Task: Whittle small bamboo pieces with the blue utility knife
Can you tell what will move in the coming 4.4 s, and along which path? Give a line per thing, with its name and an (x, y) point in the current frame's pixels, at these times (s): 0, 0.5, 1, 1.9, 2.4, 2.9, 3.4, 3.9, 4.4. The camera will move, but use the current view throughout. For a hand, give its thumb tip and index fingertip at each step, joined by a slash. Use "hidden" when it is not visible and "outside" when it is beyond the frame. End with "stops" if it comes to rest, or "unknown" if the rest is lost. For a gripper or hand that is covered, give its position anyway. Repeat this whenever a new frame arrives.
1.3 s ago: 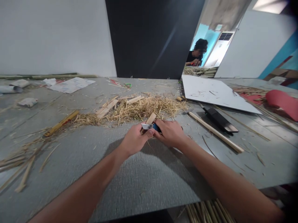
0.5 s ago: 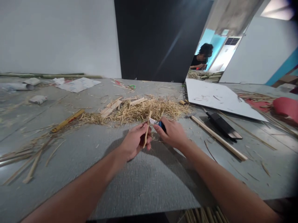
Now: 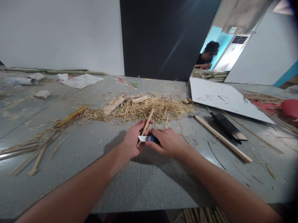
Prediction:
short flat bamboo piece: (146, 126) (146, 128) (147, 128) (151, 134) (144, 128) stops
blue utility knife: (151, 139) (150, 140) (152, 138) (184, 114) (154, 137) (156, 134) (164, 125) (164, 123) (153, 137)
left hand: (147, 120)/(151, 122) (147, 122)/(152, 123) (148, 123)/(154, 120) (153, 128)/(160, 126) (146, 123)/(149, 125) (149, 126)/(151, 129) (151, 127)/(153, 131) (148, 126)/(150, 129) (147, 123)/(149, 127)
right hand: (146, 142)/(151, 136) (145, 143)/(150, 136) (145, 142)/(154, 135) (177, 110)/(182, 117) (148, 141)/(153, 135) (150, 135)/(157, 132) (160, 123)/(167, 125) (157, 123)/(164, 127) (148, 140)/(152, 136)

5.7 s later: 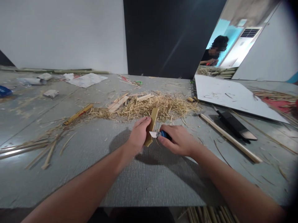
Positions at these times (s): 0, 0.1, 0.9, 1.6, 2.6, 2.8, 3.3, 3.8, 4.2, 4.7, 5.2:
short flat bamboo piece: (151, 126) (151, 126) (152, 127) (155, 130) (158, 129) (158, 129) (159, 129) (151, 119) (149, 117) (155, 119) (155, 116)
blue utility knife: (162, 134) (162, 137) (162, 138) (174, 121) (173, 124) (176, 121) (197, 107) (176, 124) (174, 128) (168, 134) (163, 138)
left hand: (151, 119)/(151, 122) (152, 118)/(151, 123) (152, 118)/(151, 124) (156, 120)/(155, 127) (157, 121)/(161, 123) (158, 122)/(162, 125) (160, 122)/(161, 125) (151, 114)/(148, 115) (149, 113)/(145, 115) (159, 119)/(157, 119) (154, 115)/(161, 117)
right hand: (157, 138)/(163, 137) (157, 140)/(162, 138) (157, 142)/(162, 140) (169, 123)/(175, 126) (167, 128)/(171, 128) (172, 122)/(175, 124) (191, 104)/(194, 114) (166, 126)/(169, 124) (163, 129)/(164, 124) (160, 137)/(161, 134) (159, 146)/(159, 138)

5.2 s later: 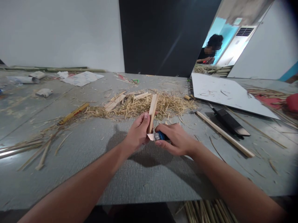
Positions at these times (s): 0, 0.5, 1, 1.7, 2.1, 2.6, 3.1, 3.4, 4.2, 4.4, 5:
short flat bamboo piece: (152, 114) (156, 113) (156, 115) (154, 116) (152, 116) (153, 120) (151, 115) (153, 118) (161, 124) (157, 120) (153, 113)
blue utility knife: (159, 136) (159, 133) (159, 134) (160, 130) (162, 125) (181, 106) (156, 128) (158, 128) (190, 103) (182, 105) (165, 117)
left hand: (150, 113)/(158, 115) (152, 114)/(159, 113) (151, 114)/(155, 109) (152, 115)/(154, 109) (151, 114)/(154, 108) (153, 118)/(156, 114) (149, 115)/(153, 113) (152, 117)/(155, 114) (158, 121)/(160, 118) (156, 119)/(157, 115) (153, 121)/(150, 110)
right hand: (156, 143)/(156, 136) (156, 138)/(157, 135) (157, 138)/(159, 137) (157, 133)/(161, 130) (156, 128)/(161, 125) (177, 104)/(180, 109) (154, 132)/(156, 130) (155, 131)/(157, 129) (185, 101)/(184, 106) (179, 105)/(180, 109) (162, 121)/(162, 117)

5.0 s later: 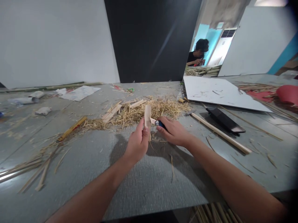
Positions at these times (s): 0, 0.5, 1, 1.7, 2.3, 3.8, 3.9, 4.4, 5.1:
short flat bamboo piece: (148, 121) (146, 121) (154, 130) (151, 125) (146, 123) (150, 124) (149, 124) (149, 125) (146, 124)
blue utility knife: (160, 123) (156, 133) (164, 121) (160, 128) (171, 113) (156, 132) (157, 130) (167, 116) (160, 122)
left hand: (148, 128)/(145, 118) (146, 128)/(144, 117) (154, 133)/(153, 124) (151, 129)/(152, 120) (148, 127)/(149, 122) (148, 130)/(151, 123) (148, 129)/(151, 124) (148, 128)/(152, 124) (144, 126)/(147, 123)
right hand: (157, 127)/(157, 123) (154, 138)/(155, 135) (160, 124)/(162, 124) (157, 133)/(159, 131) (168, 115)/(170, 115) (153, 135)/(155, 132) (154, 134)/(156, 130) (162, 117)/(166, 119) (157, 123)/(159, 123)

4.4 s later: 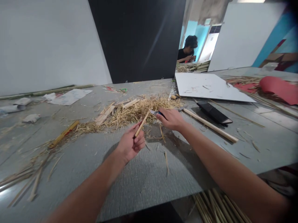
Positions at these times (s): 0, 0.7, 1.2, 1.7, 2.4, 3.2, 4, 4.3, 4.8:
short flat bamboo piece: (142, 124) (138, 123) (142, 124) (145, 125) (139, 125) (137, 131) (138, 132) (139, 131) (135, 131)
blue utility knife: (159, 114) (152, 120) (153, 121) (174, 106) (161, 121) (151, 141) (151, 141) (151, 140) (151, 129)
left hand: (141, 127)/(144, 123) (137, 125)/(140, 122) (140, 126)/(143, 120) (142, 128)/(147, 122) (130, 120)/(142, 120) (140, 123)/(141, 130) (140, 123)/(143, 127) (138, 122)/(143, 126) (136, 121)/(140, 126)
right hand: (155, 115)/(159, 117) (149, 122)/(152, 121) (149, 124)/(153, 125) (168, 106)/(169, 108) (152, 123)/(154, 121) (149, 144)/(146, 143) (149, 145)/(147, 144) (150, 144)/(148, 142) (147, 135)/(148, 129)

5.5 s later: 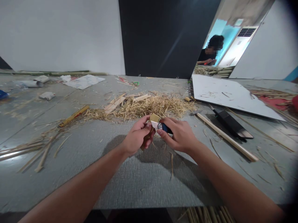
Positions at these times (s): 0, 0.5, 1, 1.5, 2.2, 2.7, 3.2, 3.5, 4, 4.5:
left hand: (154, 123)/(157, 122) (157, 125)/(157, 120) (157, 127)/(157, 121) (156, 127)/(157, 119) (156, 128)/(158, 128) (158, 129)/(159, 129) (158, 128)/(158, 126) (157, 128)/(159, 126) (156, 126)/(155, 115) (157, 127)/(157, 118)
right hand: (158, 132)/(159, 126) (161, 129)/(160, 124) (160, 130)/(158, 124) (161, 126)/(161, 128) (161, 125)/(162, 131) (161, 126)/(162, 130) (162, 129)/(161, 127) (163, 130)/(161, 128) (164, 131)/(166, 132) (163, 131)/(164, 129)

